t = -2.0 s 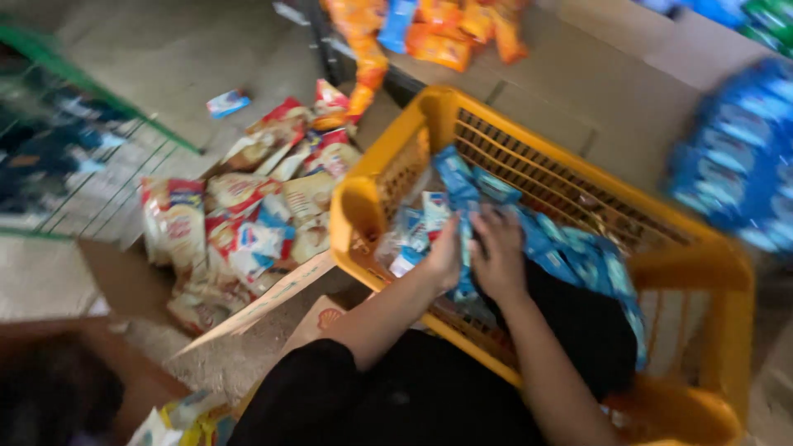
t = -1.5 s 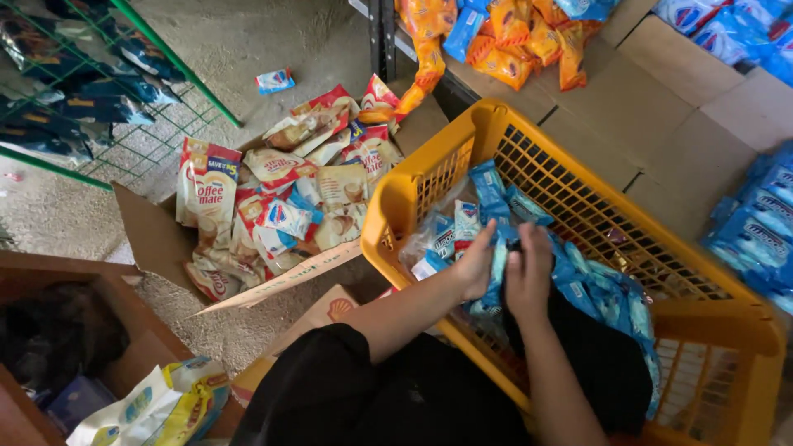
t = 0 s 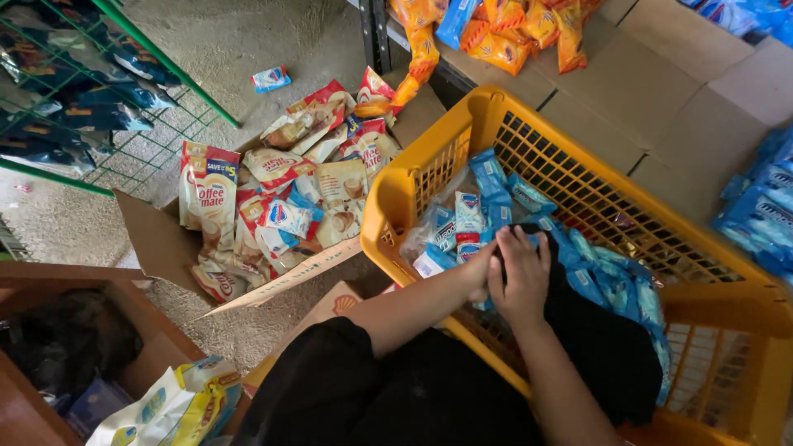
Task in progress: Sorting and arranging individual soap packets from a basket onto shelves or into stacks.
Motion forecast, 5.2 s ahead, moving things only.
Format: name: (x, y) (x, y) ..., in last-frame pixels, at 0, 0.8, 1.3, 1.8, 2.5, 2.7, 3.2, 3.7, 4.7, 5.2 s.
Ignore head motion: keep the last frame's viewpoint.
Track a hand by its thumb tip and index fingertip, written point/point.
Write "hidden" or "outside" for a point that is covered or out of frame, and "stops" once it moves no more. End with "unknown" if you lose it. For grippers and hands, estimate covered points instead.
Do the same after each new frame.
blue soap packet: hidden hidden hidden (496, 302) (491, 250) (490, 235) (507, 247) (503, 240) (527, 263) (507, 236)
left hand: (509, 232)/(538, 240) (493, 218)/(530, 233) (505, 230)/(538, 238) (511, 237)/(535, 243) (484, 217)/(517, 226) (480, 212)/(518, 220) (488, 207)/(533, 222) (511, 229)/(514, 218) (540, 254)/(555, 260) (506, 232)/(542, 236)
right hand: (499, 255)/(507, 231) (492, 256)/(501, 228) (500, 253)/(506, 230) (504, 250)/(513, 227) (491, 262)/(500, 234) (495, 255)/(504, 227) (521, 251)/(531, 225) (528, 243)/(526, 235) (561, 247)/(569, 247) (491, 264)/(491, 249)

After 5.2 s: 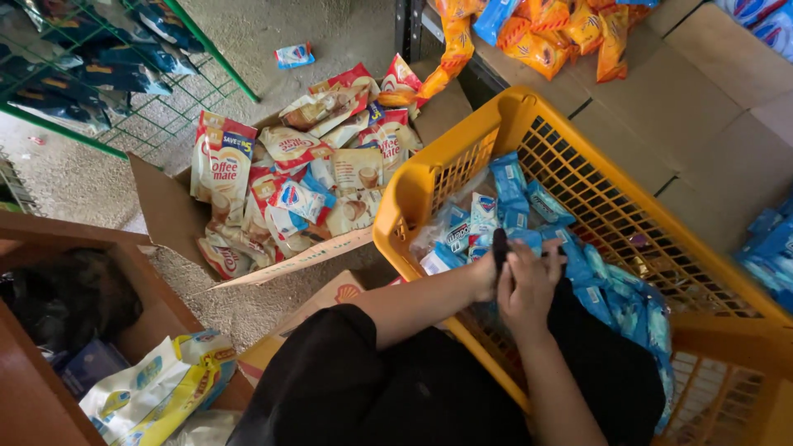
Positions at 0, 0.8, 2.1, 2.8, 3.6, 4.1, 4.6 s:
blue soap packet: (523, 243) (522, 263) (506, 227) (518, 254) (510, 223) (507, 226) (514, 238)
black cloth: (600, 357) (597, 361) (604, 347) (613, 351) (611, 347) (615, 343) (590, 343)
left hand: (523, 238)/(559, 246) (533, 240)/(559, 245) (504, 210)/(542, 207) (524, 228)/(549, 237) (515, 223)/(550, 222) (525, 225)/(556, 231) (513, 210)/(545, 212)
right hand: (505, 269)/(507, 253) (549, 273)/(543, 245) (537, 261)/(540, 254) (552, 248)/(558, 230) (504, 263)/(509, 235) (505, 257)/(518, 227) (541, 298)/(551, 253)

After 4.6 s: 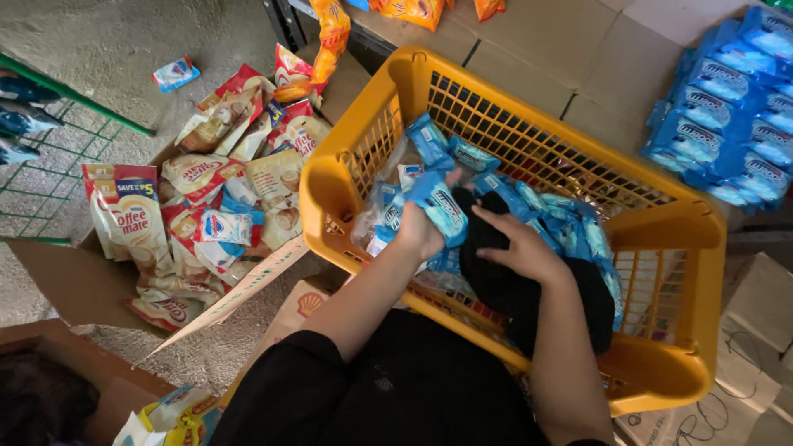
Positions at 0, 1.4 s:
blue soap packet: (440, 206) (420, 195)
left hand: (430, 178)/(461, 171) (407, 176)/(436, 160)
right hand: (481, 255)/(478, 209) (437, 238)/(462, 199)

